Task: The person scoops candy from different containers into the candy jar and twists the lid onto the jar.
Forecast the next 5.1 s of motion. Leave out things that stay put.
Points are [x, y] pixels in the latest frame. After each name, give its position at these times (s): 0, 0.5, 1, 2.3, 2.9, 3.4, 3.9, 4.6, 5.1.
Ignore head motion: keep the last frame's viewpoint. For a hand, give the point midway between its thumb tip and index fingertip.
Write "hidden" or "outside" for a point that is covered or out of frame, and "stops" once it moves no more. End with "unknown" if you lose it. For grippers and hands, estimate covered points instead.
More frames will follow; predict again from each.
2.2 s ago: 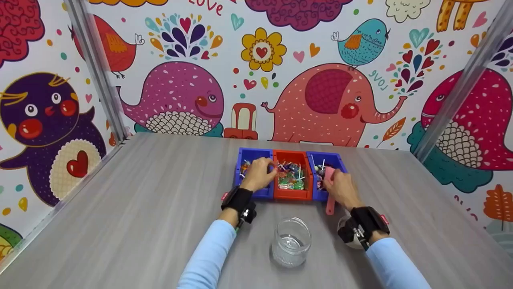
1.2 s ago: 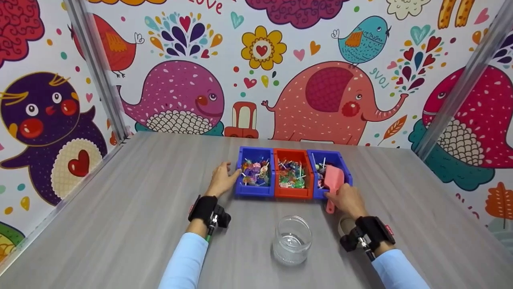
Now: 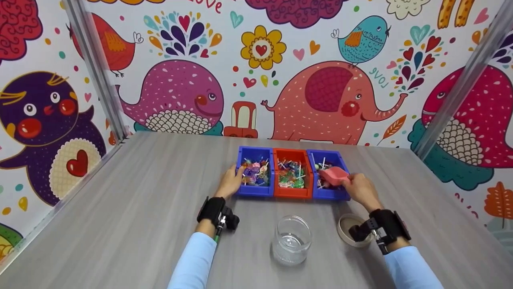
right hand: [343, 187] [348, 177] [347, 173] [343, 185] [341, 189] [336, 188] stops

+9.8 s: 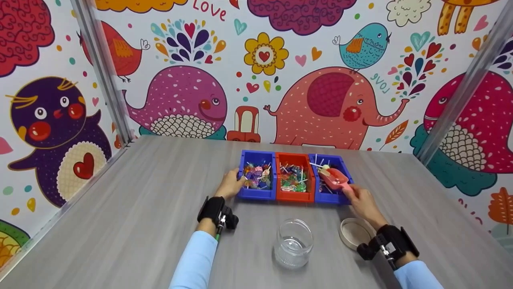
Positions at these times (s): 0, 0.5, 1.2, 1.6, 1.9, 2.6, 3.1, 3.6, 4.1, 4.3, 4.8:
pink plastic scoop: [337, 179] [341, 179] [345, 177] [346, 178] [346, 179] [341, 188] [344, 183] [343, 183] [333, 189] [332, 193] [325, 206]
right hand: [344, 192] [350, 191] [354, 188] [355, 188] [355, 190] [350, 197] [354, 193] [354, 194] [348, 200] [347, 204] [344, 214]

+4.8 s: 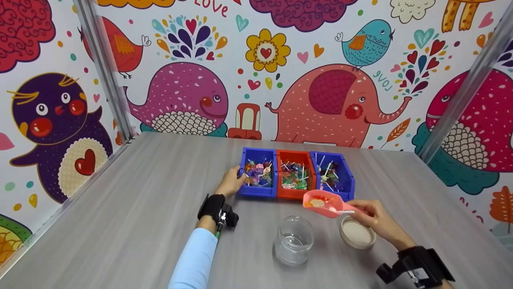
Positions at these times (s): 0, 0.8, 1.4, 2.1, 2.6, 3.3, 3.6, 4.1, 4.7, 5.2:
pink plastic scoop: [326, 204] [317, 224] [314, 223] [315, 222] [316, 221] [317, 219] [317, 214] [315, 184] [308, 179] [304, 183]
right hand: [345, 212] [336, 227] [333, 226] [333, 224] [331, 223] [331, 221] [333, 214] [329, 187] [320, 179] [313, 183]

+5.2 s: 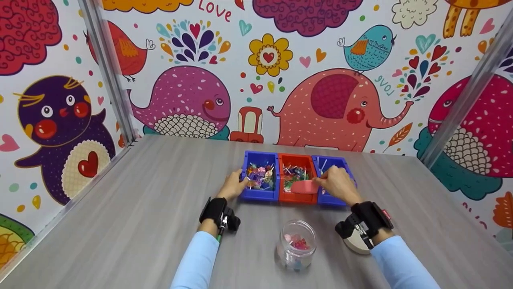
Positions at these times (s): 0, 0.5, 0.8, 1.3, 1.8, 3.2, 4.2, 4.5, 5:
pink plastic scoop: [306, 186] [307, 184] [306, 183] [303, 183] [299, 183] [299, 185] [298, 180] stops
right hand: [315, 186] [315, 178] [313, 176] [311, 179] [310, 185] [309, 192] [305, 188] [307, 188] [302, 188]

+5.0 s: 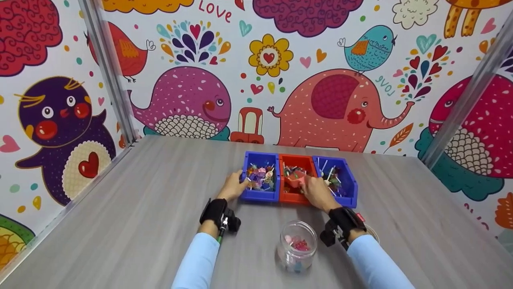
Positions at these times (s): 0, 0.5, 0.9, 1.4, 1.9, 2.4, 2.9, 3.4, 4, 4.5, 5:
pink plastic scoop: [297, 180] [297, 179] [298, 179] [298, 178] [298, 176] [299, 174] [302, 173] [305, 174] [308, 182] [307, 195] [309, 208]
right hand: [302, 189] [302, 189] [302, 188] [302, 187] [302, 187] [302, 186] [309, 185] [314, 187] [320, 195] [323, 207] [328, 220]

